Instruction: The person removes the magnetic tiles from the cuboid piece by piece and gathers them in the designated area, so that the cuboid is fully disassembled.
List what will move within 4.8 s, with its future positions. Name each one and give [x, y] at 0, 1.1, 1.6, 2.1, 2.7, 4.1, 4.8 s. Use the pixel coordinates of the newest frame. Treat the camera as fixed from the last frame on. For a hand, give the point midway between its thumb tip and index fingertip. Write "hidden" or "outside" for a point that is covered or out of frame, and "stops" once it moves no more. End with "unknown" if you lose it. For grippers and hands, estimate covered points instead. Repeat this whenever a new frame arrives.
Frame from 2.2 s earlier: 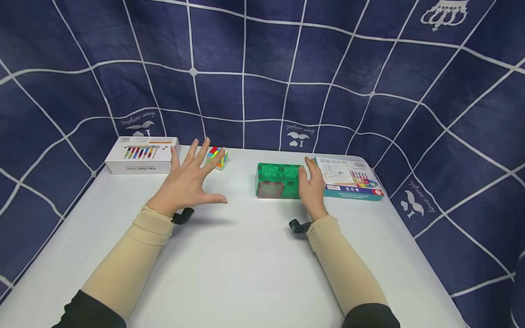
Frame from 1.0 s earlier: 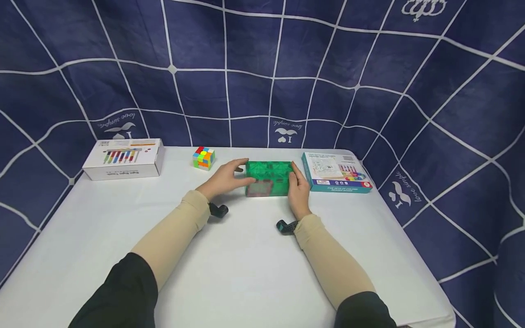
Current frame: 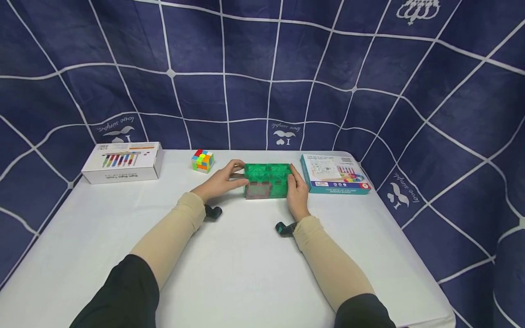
green square magnetic tile: [237, 183] [236, 183] [227, 181] [161, 191] [158, 193] [153, 195] [148, 194]
left hand: [242, 172] [230, 185] [218, 186] [148, 190] [137, 190] [150, 181] [249, 179]

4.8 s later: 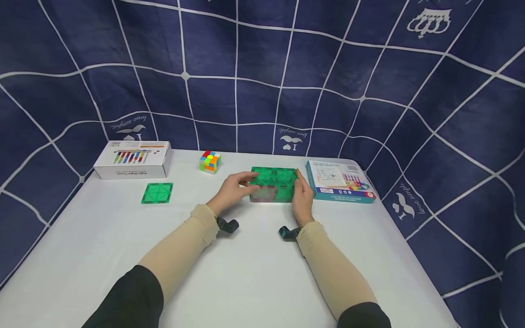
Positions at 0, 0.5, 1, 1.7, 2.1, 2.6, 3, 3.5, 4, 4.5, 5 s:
green square magnetic tile: [262, 176] [263, 175] [263, 175] [245, 171] [206, 184] [191, 192] stops
left hand: [255, 181] [257, 179] [257, 179] [235, 176] [195, 187] [175, 199] [174, 200] [180, 196] [248, 187] [253, 187] [250, 190]

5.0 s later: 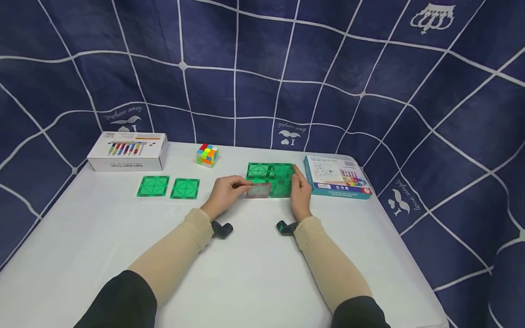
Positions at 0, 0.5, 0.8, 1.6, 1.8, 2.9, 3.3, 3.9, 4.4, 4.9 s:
pink square magnetic tile: [258, 190] [225, 187] [214, 188] stops
green square magnetic tile: [258, 170] [258, 170] [258, 170] [258, 170] [258, 170] [251, 165] [244, 163] [171, 209] [145, 217] [141, 214]
left hand: [248, 186] [214, 177] [203, 178] [205, 180] [210, 176] [236, 159] [229, 154] [158, 193] [135, 204] [134, 206]

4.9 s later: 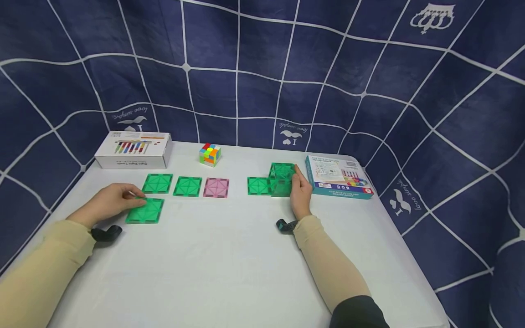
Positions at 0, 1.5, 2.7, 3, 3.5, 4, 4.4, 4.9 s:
green square magnetic tile: [258, 186] [259, 186] [255, 176] [247, 175] [192, 211] [185, 210] stops
left hand: [138, 202] [251, 186] [250, 176] [238, 176] [181, 211] [170, 216] [167, 219] [187, 211]
right hand: [293, 168] [294, 170] [293, 170] [293, 169] [293, 169] [294, 168] [290, 171] [284, 182]

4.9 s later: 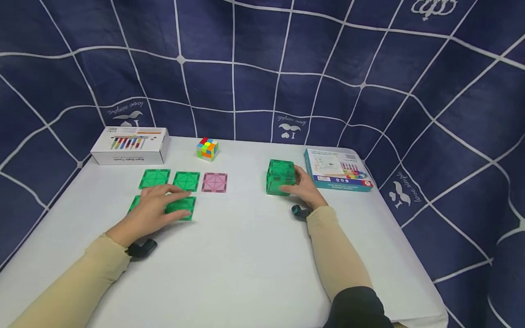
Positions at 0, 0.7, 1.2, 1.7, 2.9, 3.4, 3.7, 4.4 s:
green square magnetic tile: [281, 169] [281, 169] [280, 168] [274, 165] [213, 207] [213, 209] [214, 210] [216, 213]
left hand: [185, 207] [273, 177] [275, 173] [265, 175] [203, 218] [202, 221] [210, 215] [271, 183]
right hand: [283, 177] [280, 175] [279, 175] [280, 176] [288, 167] stops

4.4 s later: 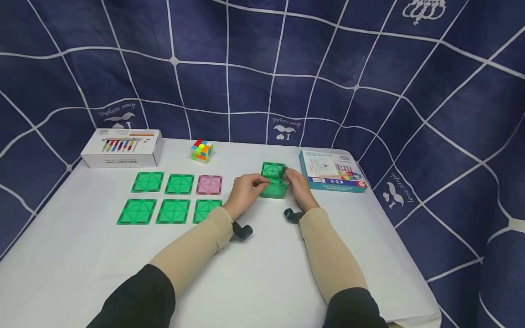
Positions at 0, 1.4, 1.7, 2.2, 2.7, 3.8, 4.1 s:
green square magnetic tile: [274, 190] [253, 203] [229, 216] [127, 246] [123, 247] [119, 249] [119, 249]
left hand: [266, 184] [241, 190] [215, 200] [115, 227] [115, 237] [232, 174] [254, 165]

